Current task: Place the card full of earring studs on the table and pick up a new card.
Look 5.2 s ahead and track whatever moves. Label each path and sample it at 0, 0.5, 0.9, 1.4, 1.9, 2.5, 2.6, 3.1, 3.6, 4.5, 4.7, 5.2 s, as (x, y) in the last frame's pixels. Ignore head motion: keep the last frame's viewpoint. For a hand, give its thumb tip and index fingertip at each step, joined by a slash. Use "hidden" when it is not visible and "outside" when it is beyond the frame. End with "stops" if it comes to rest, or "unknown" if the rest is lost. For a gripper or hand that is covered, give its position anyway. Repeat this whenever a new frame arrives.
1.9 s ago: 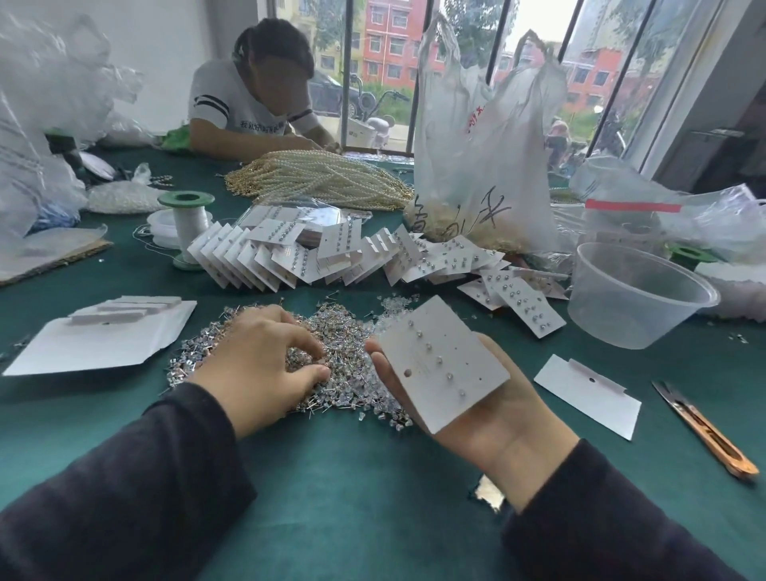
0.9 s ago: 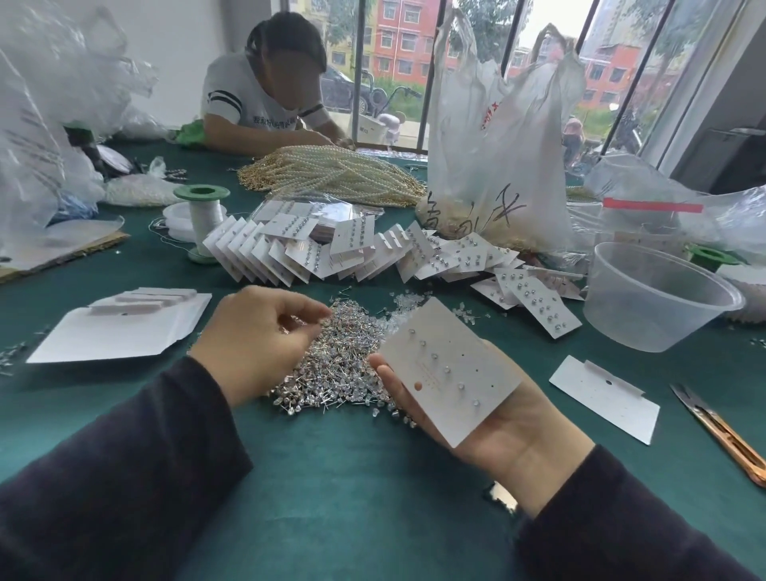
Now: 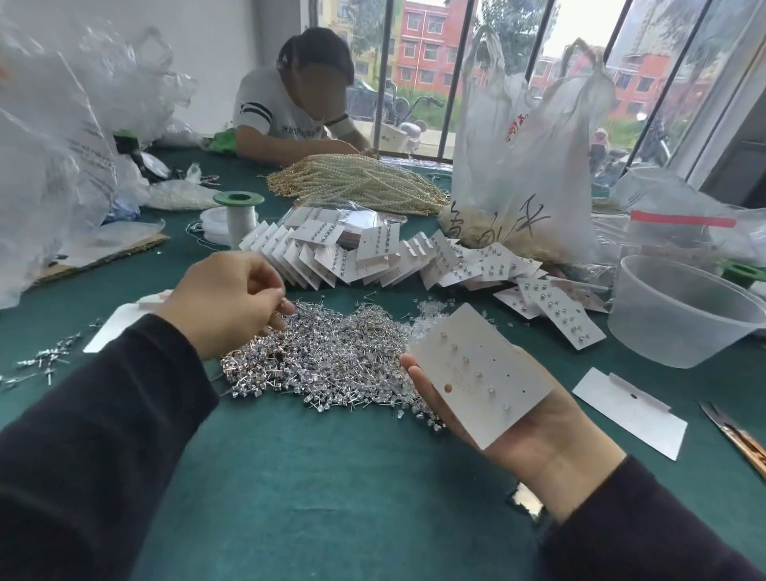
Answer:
white earring card with studs: (479, 374) (467, 388) (458, 399) (454, 405) (447, 405) (425, 407) (421, 407) (396, 345) (387, 337) (421, 381) (397, 382) (396, 388)
left hand: (285, 290)/(287, 295) (395, 354)/(392, 344) (426, 369)/(423, 360) (437, 373)/(421, 363) (439, 379)/(420, 364) (422, 343)/(409, 389) (410, 378)/(404, 395) (356, 335)/(357, 344) (347, 332)/(349, 341) (381, 375)/(384, 377) (386, 381)/(392, 388) (387, 380)/(394, 392)

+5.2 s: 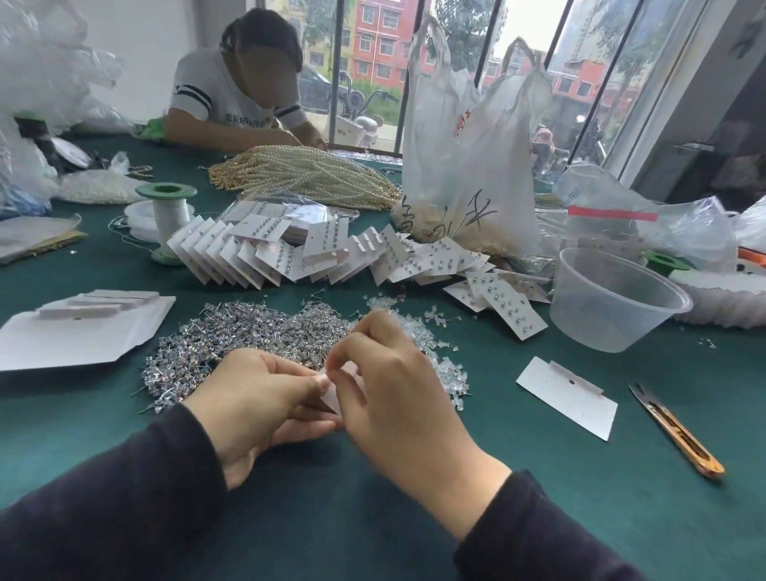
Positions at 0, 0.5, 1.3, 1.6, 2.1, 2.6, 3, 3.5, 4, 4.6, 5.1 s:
white earring card with studs: (340, 391) (339, 390) (336, 400) (333, 404) (338, 391) (333, 397) (344, 374) (379, 375) (392, 369) (409, 371) (401, 382)
left hand: (331, 382)/(337, 394) (334, 380)/(340, 395) (330, 376)/(340, 397) (328, 381)/(338, 398) (334, 380)/(340, 394) (329, 383)/(336, 399) (332, 352)/(335, 379) (190, 390)/(189, 354) (225, 330)/(215, 333) (232, 318)/(229, 313) (360, 385)/(360, 364)
right hand: (337, 368)/(332, 369) (336, 366)/(334, 367) (330, 376)/(333, 385) (323, 380)/(327, 389) (338, 378)/(340, 386) (338, 381)/(338, 395) (344, 356)/(342, 365) (376, 327)/(370, 333) (384, 317)/(377, 321) (397, 340)/(378, 335) (378, 348)/(351, 346)

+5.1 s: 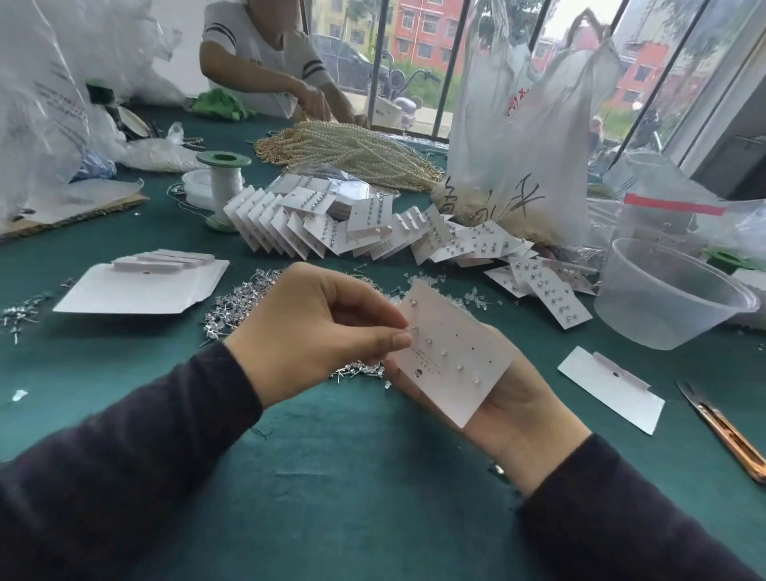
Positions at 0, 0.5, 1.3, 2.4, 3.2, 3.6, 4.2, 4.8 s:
white earring card with studs: (452, 352) (443, 360) (420, 363) (388, 329) (415, 346) (406, 345) (398, 352) (386, 348)
left hand: (414, 351)/(412, 332) (421, 345)/(420, 329) (414, 330)/(418, 347) (362, 317)/(368, 304) (385, 344)/(378, 331) (387, 332)/(389, 326) (390, 330)/(396, 337) (387, 332)/(389, 343)
right hand: (430, 318)/(404, 314) (419, 324)/(400, 316) (403, 305)/(404, 314) (451, 322)/(440, 323) (468, 312)/(456, 313) (414, 304)/(414, 302) (398, 323)/(395, 325) (391, 329)/(391, 336)

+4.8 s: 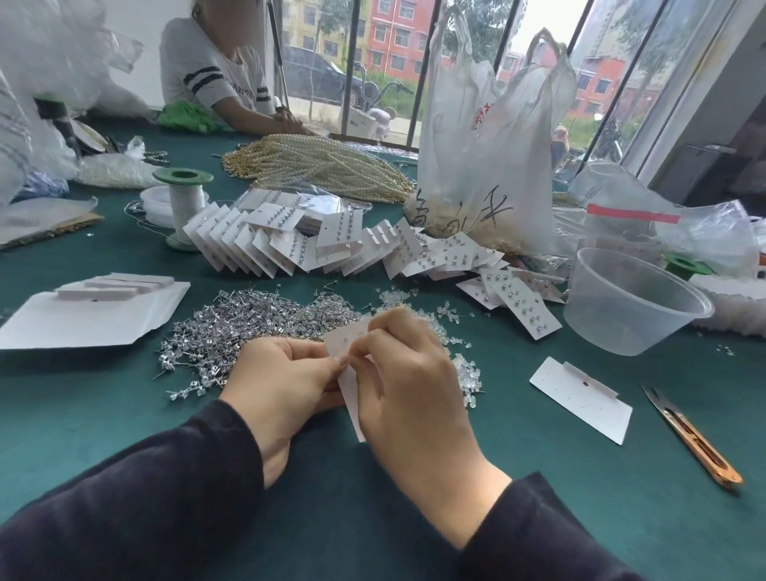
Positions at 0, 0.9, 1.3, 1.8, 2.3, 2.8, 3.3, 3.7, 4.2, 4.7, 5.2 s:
white earring card with studs: (354, 371) (361, 378) (351, 379) (347, 376) (345, 377) (350, 373) (375, 358) (415, 337) (421, 349) stops
left hand: (356, 354)/(356, 368) (356, 354)/(352, 361) (351, 356)/(348, 363) (348, 357)/(353, 372) (349, 359)/(360, 358) (351, 352)/(353, 375) (345, 300)/(364, 336) (244, 316)/(243, 317) (260, 323)/(247, 306) (252, 313)/(253, 306) (252, 283)/(246, 294)
right hand: (359, 351)/(359, 359) (362, 352)/(361, 355) (357, 359)/(363, 372) (361, 359)/(362, 378) (358, 357)/(359, 381) (356, 347)/(363, 376) (384, 329)/(377, 332) (415, 308)/(411, 307) (413, 305)/(408, 312) (403, 315)/(401, 321) (399, 322)/(403, 324)

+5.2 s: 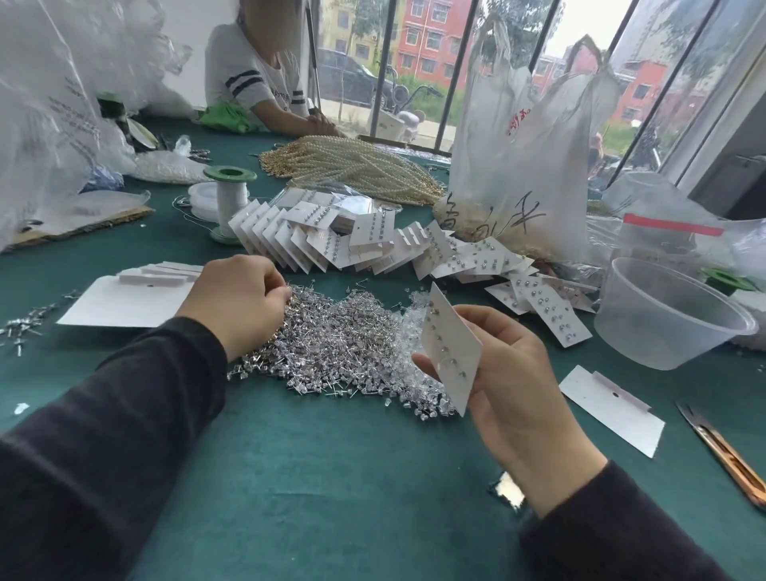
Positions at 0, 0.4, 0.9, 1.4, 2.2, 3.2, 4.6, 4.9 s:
white earring card with studs: (451, 349) (456, 348) (457, 346) (446, 361) (431, 362) (370, 312) (399, 372) (395, 374)
left hand: (292, 277)/(285, 287) (290, 265)/(273, 290) (388, 318)/(382, 319) (417, 348)/(428, 339) (419, 348)/(417, 359) (353, 302)/(355, 314) (390, 352)/(396, 374) (389, 353)/(391, 375)
right hand: (432, 320)/(438, 322) (430, 340)/(418, 315) (471, 328)/(425, 301) (428, 322)/(394, 317) (391, 344)/(402, 328) (444, 344)/(439, 349) (394, 347)/(389, 349) (390, 354)/(387, 358)

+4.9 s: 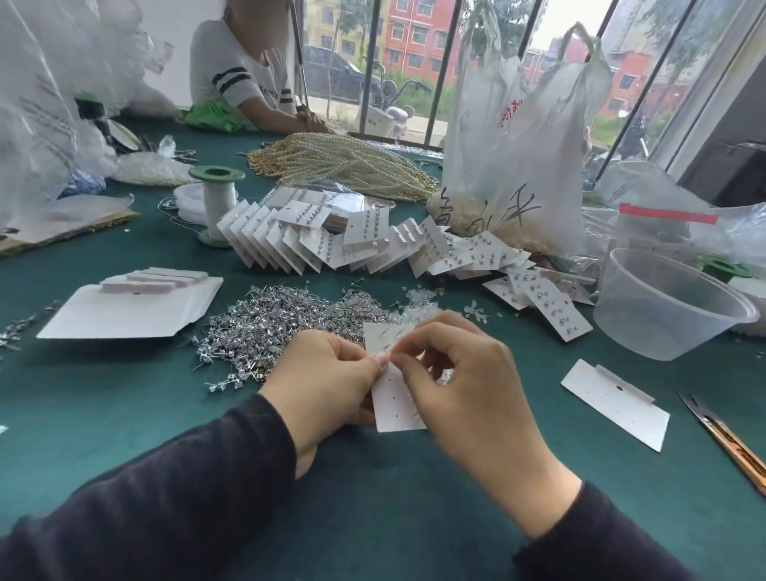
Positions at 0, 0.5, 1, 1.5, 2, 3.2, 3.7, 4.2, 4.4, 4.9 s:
white earring card with studs: (396, 377) (392, 383) (391, 380) (402, 358) (450, 337) (438, 349) (431, 362) (424, 349) (412, 349) (375, 312)
left hand: (389, 355)/(392, 378) (383, 351)/(389, 385) (379, 344)/(370, 378) (381, 301)/(393, 354) (273, 307)/(269, 311) (397, 324)/(396, 327) (422, 354)/(431, 334) (422, 325)/(425, 355) (416, 344)/(415, 370) (361, 305)/(352, 322)
right hand: (391, 356)/(388, 361) (385, 365)/(381, 373) (390, 362)/(386, 370) (414, 341)/(409, 343) (440, 330)/(421, 301) (423, 330)/(379, 310) (423, 356)/(377, 315) (420, 326)/(417, 329) (413, 329)/(416, 307) (459, 349)/(451, 353)

